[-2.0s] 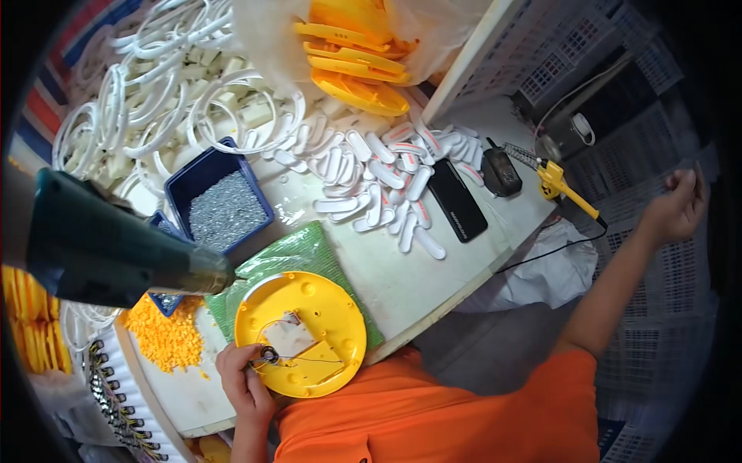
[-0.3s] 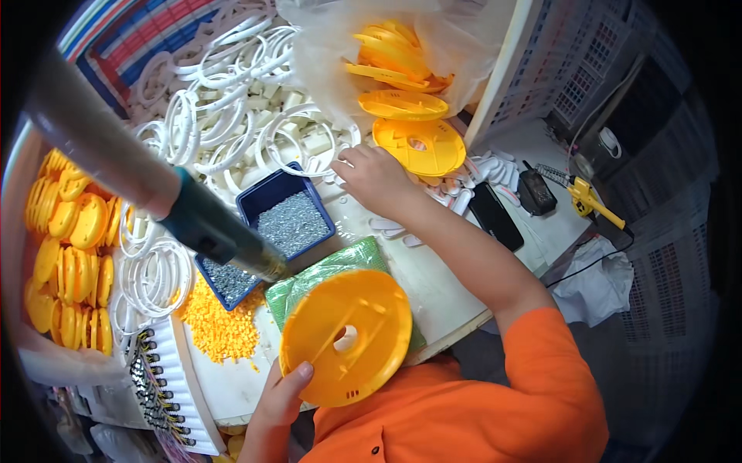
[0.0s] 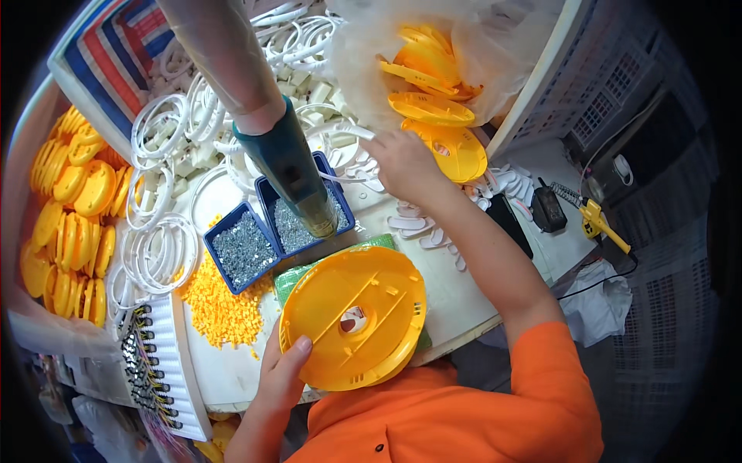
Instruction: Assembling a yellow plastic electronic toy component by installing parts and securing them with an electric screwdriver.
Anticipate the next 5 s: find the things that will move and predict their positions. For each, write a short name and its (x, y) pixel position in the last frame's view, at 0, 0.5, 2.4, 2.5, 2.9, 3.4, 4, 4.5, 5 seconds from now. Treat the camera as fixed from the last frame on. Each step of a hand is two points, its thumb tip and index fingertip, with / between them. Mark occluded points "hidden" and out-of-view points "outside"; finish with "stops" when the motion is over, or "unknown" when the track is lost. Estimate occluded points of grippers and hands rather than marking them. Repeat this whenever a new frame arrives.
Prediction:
yellow round toy base with battery compartment: (335, 283) (335, 283) (335, 283) (335, 283) (352, 374) (341, 375) (341, 375) (341, 375) (334, 358)
yellow round cover with center hole: (352, 318) (340, 331) (336, 333) (330, 333) (297, 298) (299, 287) (332, 328) (366, 322) (357, 332)
white plastic ring: (342, 153) (327, 135) (335, 339) (330, 337) (306, 301) (304, 288) (335, 328) hidden hidden
left hand: (304, 340)/(305, 303) (257, 339)/(280, 305) (279, 344)/(281, 324) (275, 338)/(279, 324) (221, 328)/(230, 293) (213, 326)/(222, 290) (254, 330)/(277, 309) (300, 345)/(290, 323) (312, 349)/(312, 323)
right hand: (379, 164)/(367, 153) (353, 163)/(353, 155) (387, 316)/(379, 297) (387, 323)/(379, 302) (365, 361)/(346, 325) (341, 378)/(327, 311) (412, 289)/(363, 297) (391, 342)/(378, 319) (390, 340)/(366, 318)

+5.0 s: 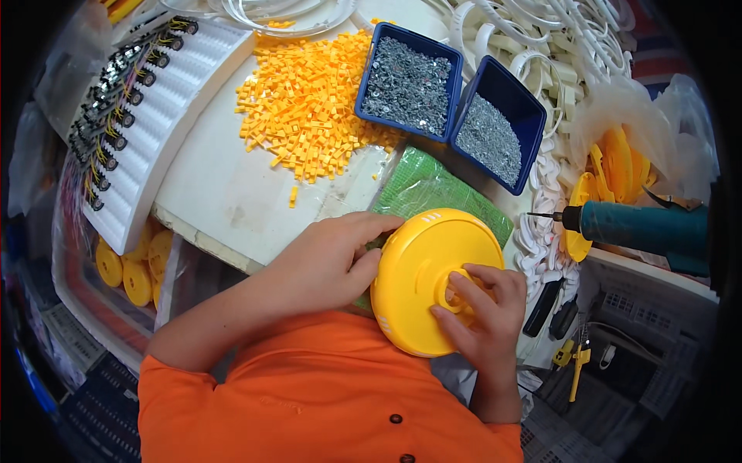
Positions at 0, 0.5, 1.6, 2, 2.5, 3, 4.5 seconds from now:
yellow round toy base with battery compartment: (414, 298) (411, 272) (435, 248) stops
left hand: (378, 256)/(397, 226) (412, 275)/(417, 231) (369, 280)/(400, 268) (474, 126)/(481, 113) (471, 139)/(471, 129) (481, 129)/(481, 124) (477, 139)/(482, 130)
right hand: (445, 311)/(458, 279) (434, 316)/(451, 292) (504, 241)/(512, 231) (505, 147)/(510, 145) (498, 144)/(504, 140) (482, 257)/(483, 248) (518, 165)/(512, 149)

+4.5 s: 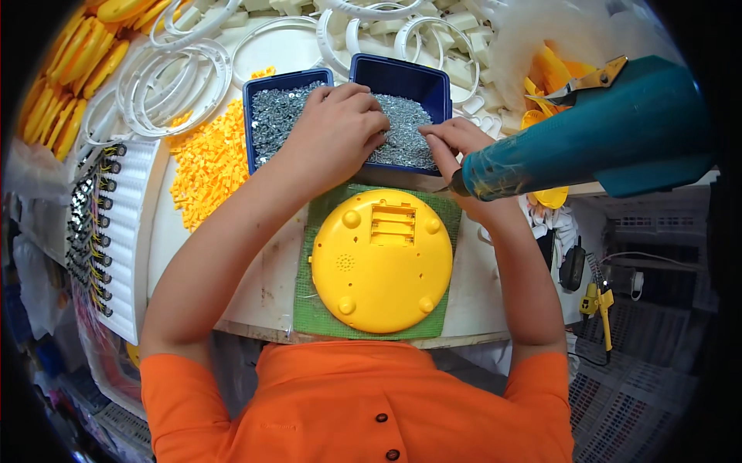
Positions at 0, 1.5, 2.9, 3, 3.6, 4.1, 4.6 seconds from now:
left hand: (382, 139)/(384, 129) (333, 211)/(361, 191) (314, 272)/(317, 247) (313, 271)/(317, 238) (376, 125)/(370, 117) (325, 221)/(318, 215) (348, 327)/(341, 322)
right hand: (438, 143)/(426, 131) (438, 212)/(428, 207) (463, 268)/(464, 269) (456, 272)/(459, 272) (471, 216)/(470, 210) (392, 142)/(395, 131) (406, 126)/(405, 119)

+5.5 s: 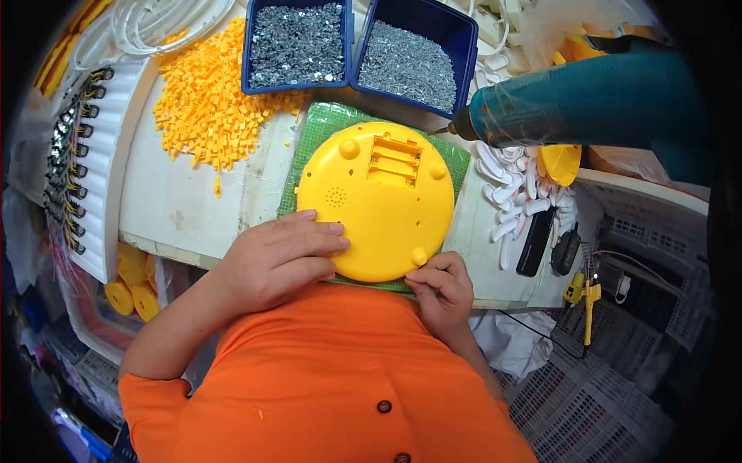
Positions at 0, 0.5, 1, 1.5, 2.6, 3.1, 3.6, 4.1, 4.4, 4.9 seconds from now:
yellow round toy base with battery compartment: (376, 201) (375, 199) (375, 202) (375, 202) (375, 202) (375, 202) (375, 202) (383, 211) (376, 217) (378, 219)
teal electric screwdriver: (586, 106) (586, 106) (586, 106) (586, 106) (586, 106) outside outside (603, 216) (527, 243) (542, 252)
left hand: (319, 272)/(321, 271) (324, 273)/(329, 269) (319, 258)/(333, 251) (394, 62)/(392, 49) (306, 102)/(313, 84) (337, 92)/(344, 75) (370, 121)/(379, 97) (421, 179)/(415, 137) (420, 184)/(413, 140) unknown
right hand: (407, 281)/(411, 277) (479, 231)/(490, 222) (449, 76)/(451, 69) (442, 74)/(447, 72) (457, 194)/(463, 189) (649, 190)/(549, 16) (283, 195)/outside (655, 307)/(567, 103) (583, 262)/(485, 169) (530, 223)/(492, 165)

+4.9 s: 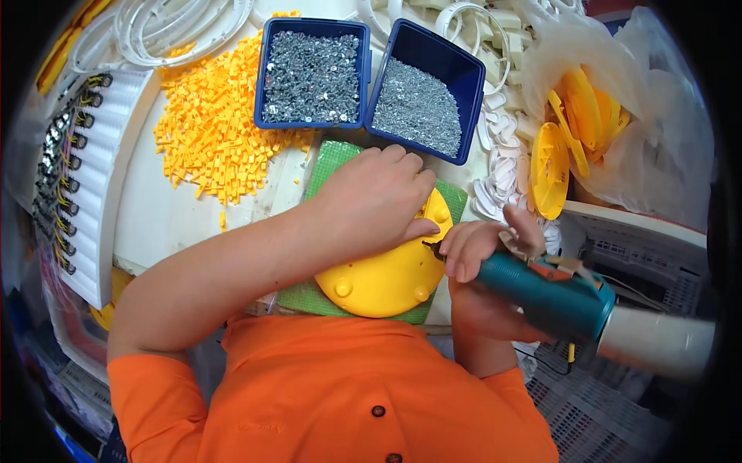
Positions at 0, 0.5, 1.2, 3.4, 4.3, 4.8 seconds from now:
yellow round toy base with battery compartment: (379, 257) (381, 259) (389, 269) (379, 243) stops
teal electric screwdriver: (533, 289) (539, 301) (575, 314) (584, 269) (595, 141) (561, 127)
right hand: (529, 272)/(500, 222) (537, 314)/(503, 253) (590, 367)/(570, 229) (626, 328)/(602, 178) (632, 183)/(562, 69) (616, 172)/(531, 52)

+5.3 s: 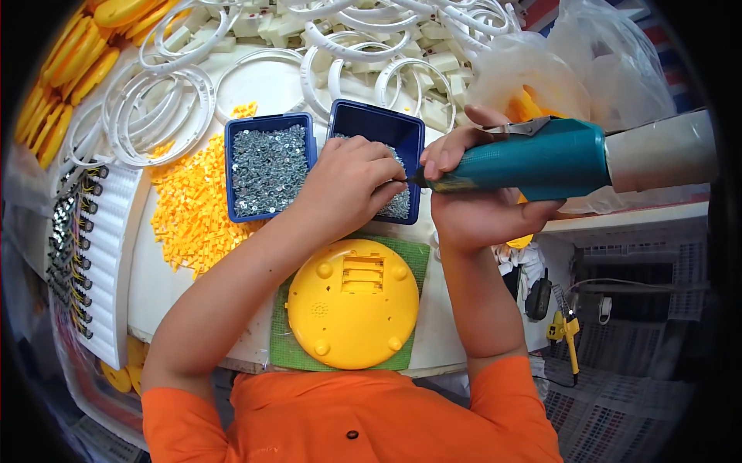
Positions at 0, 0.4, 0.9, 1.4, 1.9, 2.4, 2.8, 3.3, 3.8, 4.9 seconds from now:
yellow round toy base with battery compartment: (354, 303) (354, 303) (354, 303) (354, 303) (368, 301) (312, 288) (312, 288) (312, 288) (312, 288) (350, 313)
teal electric screwdriver: (522, 160) (527, 169) (528, 243) (447, 365) (481, 371) (606, 298) (604, 295) (591, 305) (536, 335) (472, 331)
left hand: (397, 189)/(395, 180) (395, 198)/(395, 180) (356, 175)/(365, 160) (326, 287)/(351, 279) (356, 335)/(356, 327) (402, 307)/(422, 297) (402, 307)/(423, 295) (403, 314)/(412, 301) (380, 312)/(386, 303) (386, 274)/(373, 251)
right hand: (574, 208)/(469, 103) (575, 220)/(471, 108) (595, 265)/(486, 175) (445, 379)/(401, 342) (495, 373)/(464, 345) (649, 314)/(648, 252) (648, 310)/(647, 246) (643, 319)/(624, 257) (592, 365)/(543, 290) (434, 321)/(413, 303)

